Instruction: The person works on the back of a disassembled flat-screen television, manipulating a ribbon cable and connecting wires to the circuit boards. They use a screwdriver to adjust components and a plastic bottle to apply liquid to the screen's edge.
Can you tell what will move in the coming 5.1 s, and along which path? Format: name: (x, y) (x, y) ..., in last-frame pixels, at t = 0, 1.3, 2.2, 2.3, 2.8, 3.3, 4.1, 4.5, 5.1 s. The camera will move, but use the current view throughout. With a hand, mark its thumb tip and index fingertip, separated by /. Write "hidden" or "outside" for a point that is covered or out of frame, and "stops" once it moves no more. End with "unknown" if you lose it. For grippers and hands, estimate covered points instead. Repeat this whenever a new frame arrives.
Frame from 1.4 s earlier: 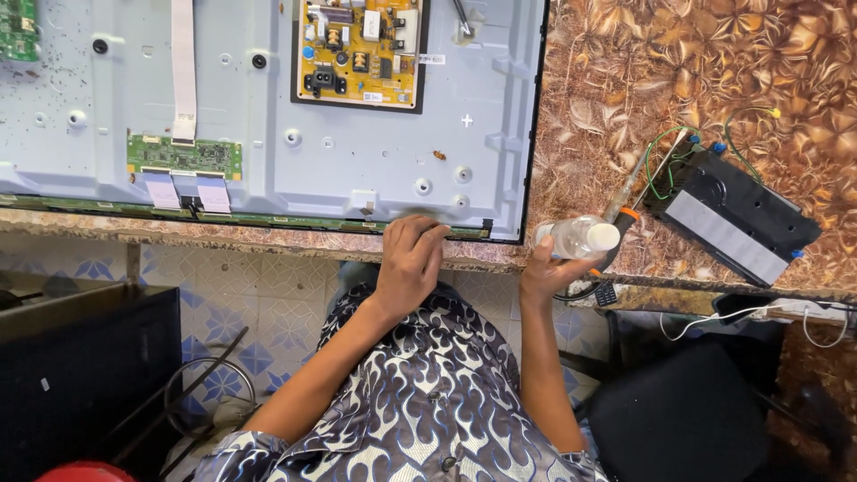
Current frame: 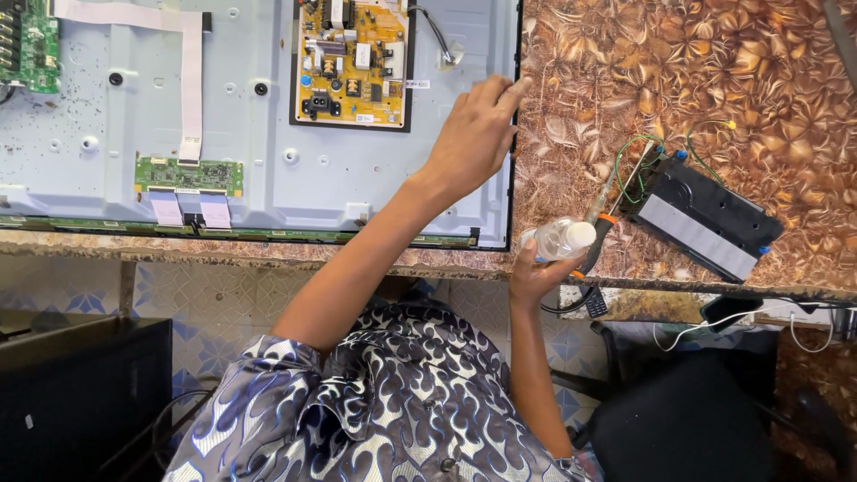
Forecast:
clear plastic bottle with white cap: (557, 241) (554, 240) (580, 225) (582, 221) (544, 224) (547, 230) (551, 231) (550, 233) (543, 236)
left hand: (500, 121)/(521, 91) (418, 261)/(419, 260) (112, 268)/(144, 248) (71, 266)/(114, 241) (10, 262)/(61, 241) (37, 253)/(59, 247) (63, 252)/(72, 254) stops
right hand: (536, 244)/(584, 240) (526, 242)/(581, 240) (568, 209)/(605, 237) (573, 202)/(607, 233) (547, 204)/(562, 221) (553, 212)/(562, 222) (556, 213)/(576, 224) (554, 215)/(572, 224) (547, 220)/(566, 228)

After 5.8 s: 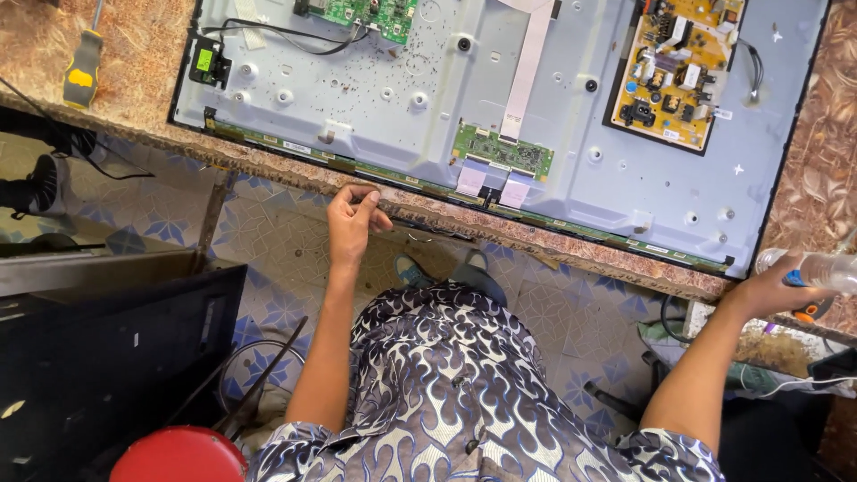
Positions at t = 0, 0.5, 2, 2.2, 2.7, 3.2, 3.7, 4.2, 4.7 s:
left hand: (377, 192)/(377, 195) (378, 192)/(378, 195) (451, 179)/(447, 175) (453, 177)/(448, 174) (452, 172)/(449, 169) (442, 170)/(440, 170) (451, 169)/(450, 164) (425, 170)/(425, 169) (448, 171)/(445, 168)

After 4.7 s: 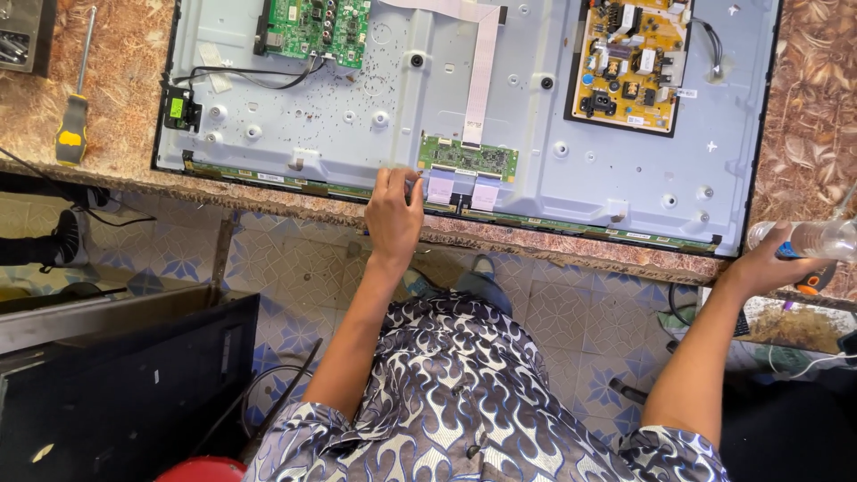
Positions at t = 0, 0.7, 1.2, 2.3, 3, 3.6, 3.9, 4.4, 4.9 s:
clear plastic bottle with white cap: (809, 240) (803, 241) (801, 239) (808, 237) (818, 242) (816, 240) (818, 241) (811, 242) (789, 242)
left hand: (420, 183)/(415, 181) (268, 227)/(255, 223) (297, 253)/(290, 248) (318, 64)/(309, 65) (316, 54)/(317, 72) (317, 61)/(320, 71) (314, 59)/(315, 69) (308, 60)/(313, 76) (267, 86)/(243, 82)
right hand: (792, 225)/(846, 255) (792, 225)/(845, 248) (795, 225)/(845, 247) (798, 224)/(849, 255) (789, 222)/(845, 247) (784, 223)/(841, 253) (786, 224)/(842, 251) (788, 227)/(844, 251) (795, 228)/(808, 242)

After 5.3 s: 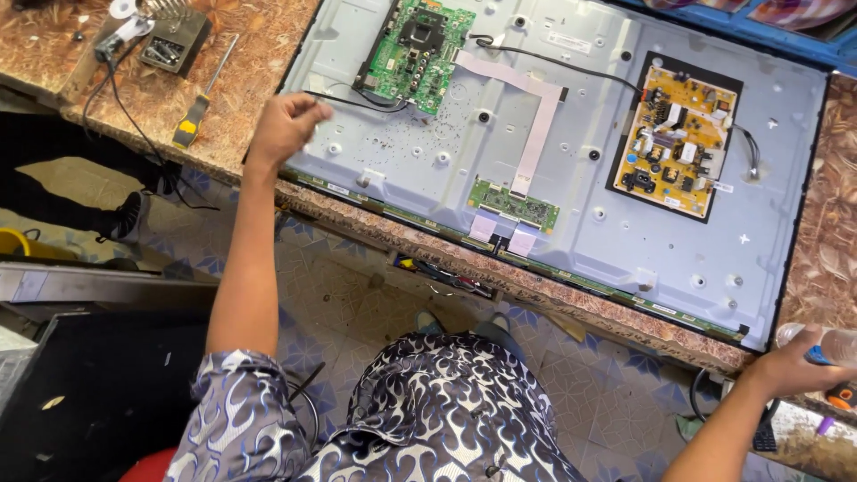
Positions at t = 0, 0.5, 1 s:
clear plastic bottle with white cap: (823, 345) (836, 348) (842, 350)
left hand: (330, 106)/(327, 116) (367, 91)/(361, 99) (397, 99)/(401, 118)

